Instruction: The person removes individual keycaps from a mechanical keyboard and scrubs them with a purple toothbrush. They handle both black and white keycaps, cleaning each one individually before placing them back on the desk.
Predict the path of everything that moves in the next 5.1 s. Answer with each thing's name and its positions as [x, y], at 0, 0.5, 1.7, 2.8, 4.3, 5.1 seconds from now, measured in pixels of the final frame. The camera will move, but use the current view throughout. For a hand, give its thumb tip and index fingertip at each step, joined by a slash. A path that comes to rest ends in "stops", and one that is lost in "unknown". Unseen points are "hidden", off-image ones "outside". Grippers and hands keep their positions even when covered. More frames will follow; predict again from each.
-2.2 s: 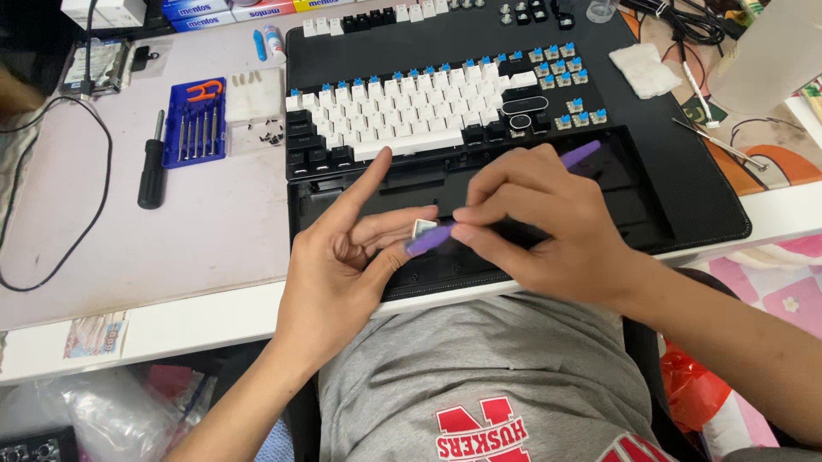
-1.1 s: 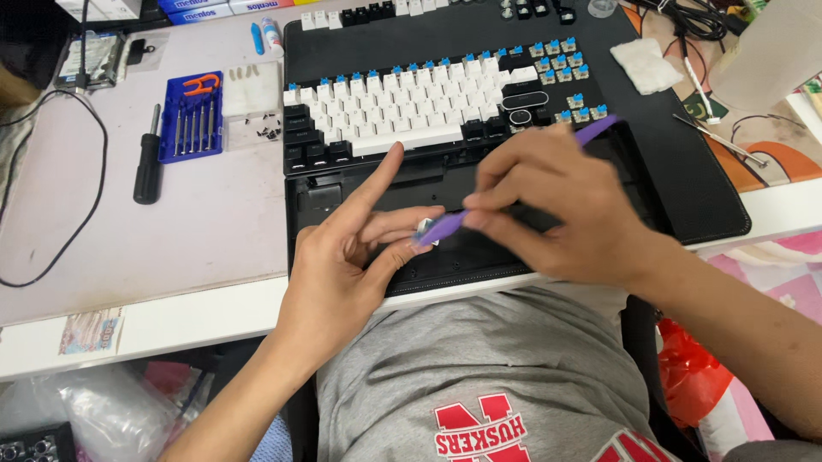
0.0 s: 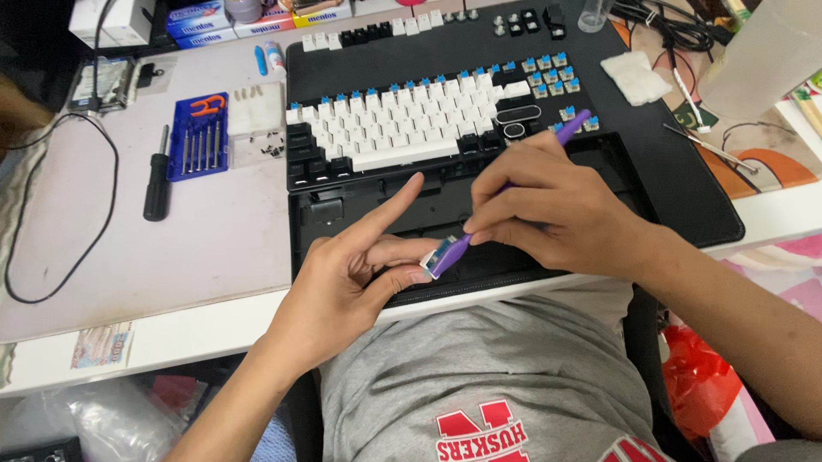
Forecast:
purple toothbrush: [509, 193] [542, 184] [554, 207] [551, 204] [547, 200] [539, 202]
white keycap: [430, 264] [328, 171] [325, 97] stops
white keycap: [308, 42] [308, 42] hidden hidden [442, 246] [432, 250]
left hand: [427, 273]/[417, 176] [338, 189]/[323, 186] [280, 90]/[304, 109] [302, 47]/[309, 1] [443, 266]/[433, 204] [432, 270]/[409, 232]
right hand: [473, 233]/[470, 233] [504, 218]/[502, 212] [517, 245]/[513, 236] [516, 238]/[507, 233] [488, 221]/[497, 219] [477, 224]/[488, 226]

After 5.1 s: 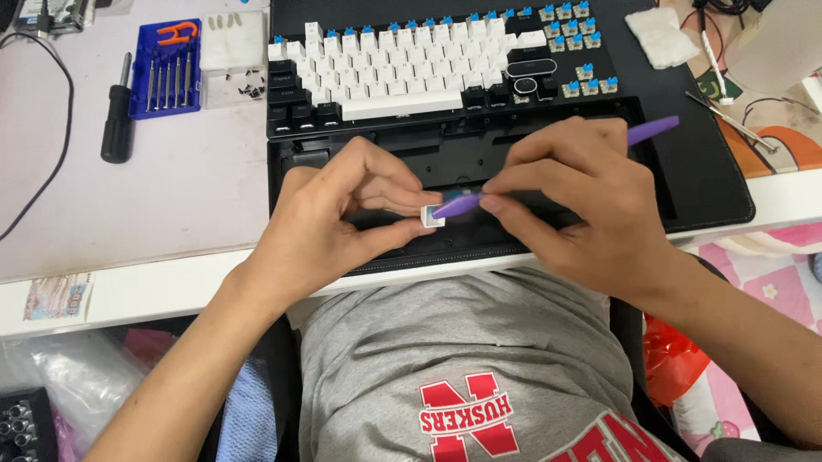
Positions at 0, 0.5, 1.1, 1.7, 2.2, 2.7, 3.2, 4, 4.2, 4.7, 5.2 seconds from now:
purple toothbrush: [555, 168] [531, 182] [543, 169] [541, 162] [538, 176] [562, 154] [540, 173] [547, 163] [543, 166] [537, 169] [564, 156]
white keycap: [432, 216] [443, 242] [445, 223] [442, 222] [432, 211] [425, 202] [432, 203] [439, 197] [440, 201] [427, 179] [379, 123]
left hand: [429, 238]/[406, 193] [436, 253]/[439, 223] [440, 230]/[424, 200] [443, 240]/[427, 183] [442, 226]/[435, 191] [424, 218]/[427, 195] [418, 228]/[436, 169] [440, 211]/[434, 146] [445, 216]/[438, 146] [438, 197]/[438, 157] [384, 138]/[381, 107]
right hand: [482, 190]/[494, 193] [485, 218]/[479, 223] [491, 199]/[491, 202] [488, 191]/[486, 194] [470, 201]/[475, 199] [496, 169]/[508, 163] [473, 198]/[481, 195] [494, 170]/[501, 169] [486, 177]/[497, 174] [490, 172]/[500, 166] [510, 156]/[522, 152]

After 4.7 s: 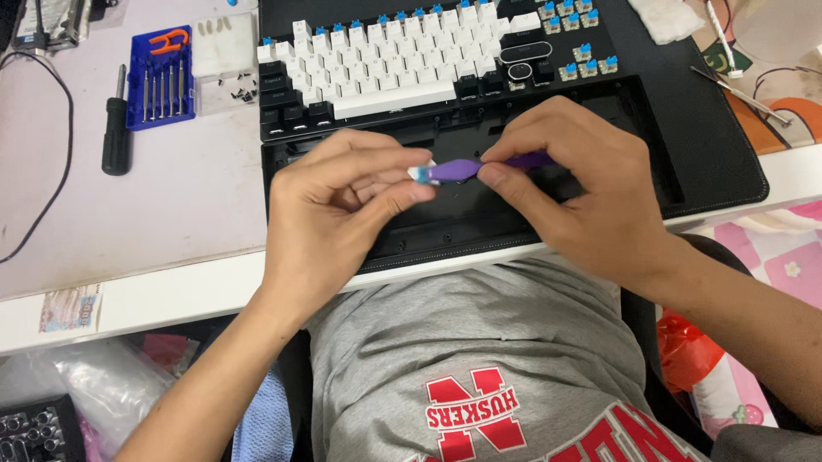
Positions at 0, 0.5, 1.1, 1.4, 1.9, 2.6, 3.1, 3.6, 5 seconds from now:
purple toothbrush: [529, 159] [557, 145] [547, 162] [546, 161] [541, 168] [524, 176] [501, 179] [553, 134] [483, 200]
white keycap: [421, 175] [369, 120] [325, 23] [326, 29] stops
white keycap: hidden outside outside outside outside hidden hidden [369, 118] [409, 214]
left hand: [430, 194]/[426, 153] [372, 136]/[365, 105] [311, 20]/[324, 16] [304, 28]/[329, 31] [296, 30]/[305, 50] outside outside [390, 145]/[362, 63] [412, 228]/[399, 168]
right hand: [481, 165]/[491, 159] [502, 147]/[513, 143] [493, 181]/[497, 172] [495, 181]/[495, 171] [492, 185]/[492, 176] [472, 189]/[477, 184] [468, 188]/[471, 182] [523, 138]/[525, 143] [459, 204]/[461, 199]

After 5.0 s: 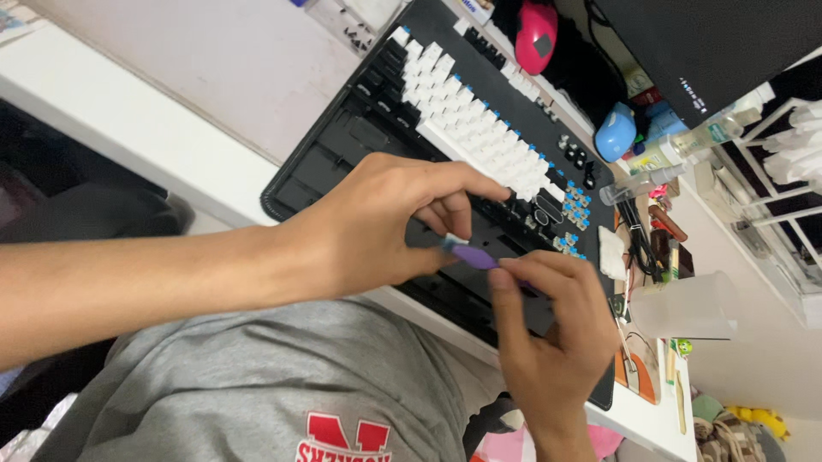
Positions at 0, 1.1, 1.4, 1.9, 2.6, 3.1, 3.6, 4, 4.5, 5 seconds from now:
purple toothbrush: [527, 280] [573, 275] [571, 286] [574, 291] [594, 299] [587, 304] [563, 293] [584, 301] [565, 281] [590, 278]
white keycap: [453, 243] [516, 220] [514, 245] [502, 236] [487, 241] [488, 244] [477, 226] [500, 272] [497, 229] [480, 231]
left hand: [447, 255]/[503, 205] [482, 240]/[499, 213] [479, 263]/[488, 237] [468, 254]/[482, 216] [460, 265]/[458, 220] [462, 267]/[484, 222] [456, 244]/[459, 210] [481, 286]/[489, 259] [489, 211]/[505, 236] [473, 218]/[482, 232]
right hand: [502, 268]/[508, 266] [529, 255]/[545, 258] [529, 264]/[546, 262] [536, 263]/[546, 262] [543, 269]/[554, 267] [535, 279]/[551, 274] [528, 267]/[538, 267] [551, 282]/[561, 281] [531, 257]/[542, 255] [548, 255]/[557, 257]

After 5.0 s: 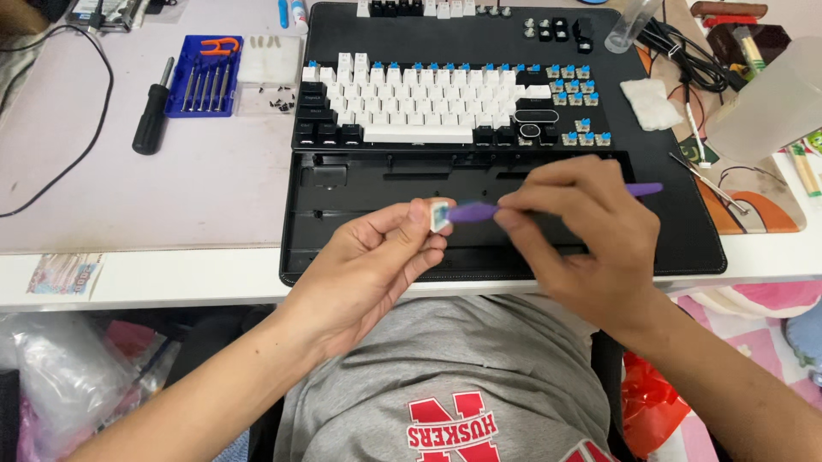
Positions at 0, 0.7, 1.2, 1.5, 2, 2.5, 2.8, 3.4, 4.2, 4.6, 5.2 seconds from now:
purple toothbrush: [552, 201] [552, 203] [519, 231] [523, 236] [527, 236] [539, 233] [537, 228] [584, 197] [543, 211] [538, 210] [527, 219]
white keycap: [441, 216] [360, 92] [377, 66] [377, 67] [377, 68] [383, 60] stops
white keycap: [363, 9] [363, 9] [363, 9] [363, 9] [363, 9] [363, 9] [361, 10] [437, 175] [428, 234] [433, 229] [423, 233]
left hand: [425, 212]/[454, 207] [361, 113]/[365, 99] [387, 68]/[383, 64] [386, 66]/[381, 58] [388, 72]/[375, 64] outside/[353, 1] [356, 16]/outside [435, 195]/[439, 114] [428, 250]/[448, 203] [446, 245]/[454, 218] [457, 245]/[447, 203]
right hand: [504, 204]/[510, 203] [501, 221]/[508, 218] [465, 256]/[471, 255] [470, 260]/[474, 258] [472, 261]/[477, 257] [483, 261]/[486, 253] [483, 254]/[486, 246] [538, 194]/[541, 192] [489, 220]/[493, 211] [490, 217]/[500, 211] [478, 229]/[486, 223]

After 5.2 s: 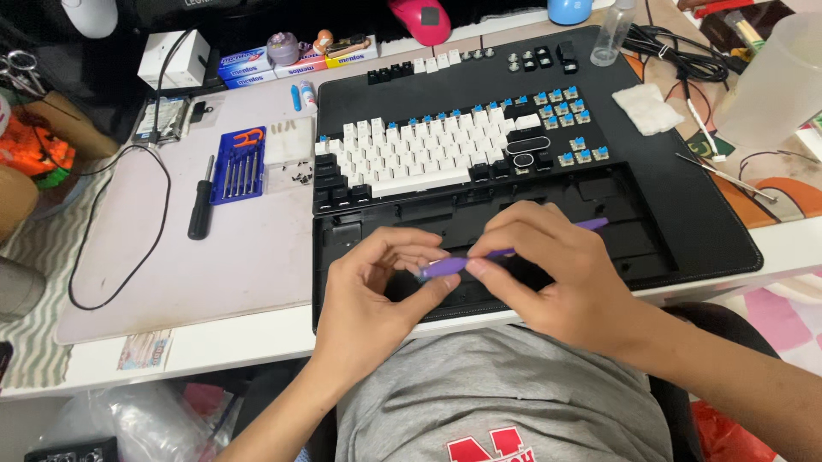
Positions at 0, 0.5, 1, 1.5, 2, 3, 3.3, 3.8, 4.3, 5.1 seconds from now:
purple toothbrush: [514, 248] [522, 237] [520, 236] [522, 244] [523, 239] [535, 225] [538, 228] [539, 233] [536, 237] [550, 234]
white keycap: [425, 273] [435, 260] [435, 263] [433, 264] [436, 261] [422, 249] [424, 247] [436, 255] [437, 258] [438, 267]
left hand: [456, 280]/[440, 244] [450, 281]/[448, 247] [450, 281]/[431, 263] [446, 283]/[433, 260] [453, 282]/[447, 249] [432, 266]/[433, 240] [422, 264]/[432, 229] [420, 257]/[436, 243] [423, 262]/[447, 243] [427, 269]/[450, 252]
right hand: [471, 263]/[476, 257] [486, 246]/[490, 241] [483, 246]/[489, 241] [483, 254]/[488, 249] [487, 245]/[492, 241] [492, 233]/[499, 227] [500, 235]/[508, 229] [492, 239]/[498, 234] [482, 250]/[490, 250] [494, 257]/[498, 255]

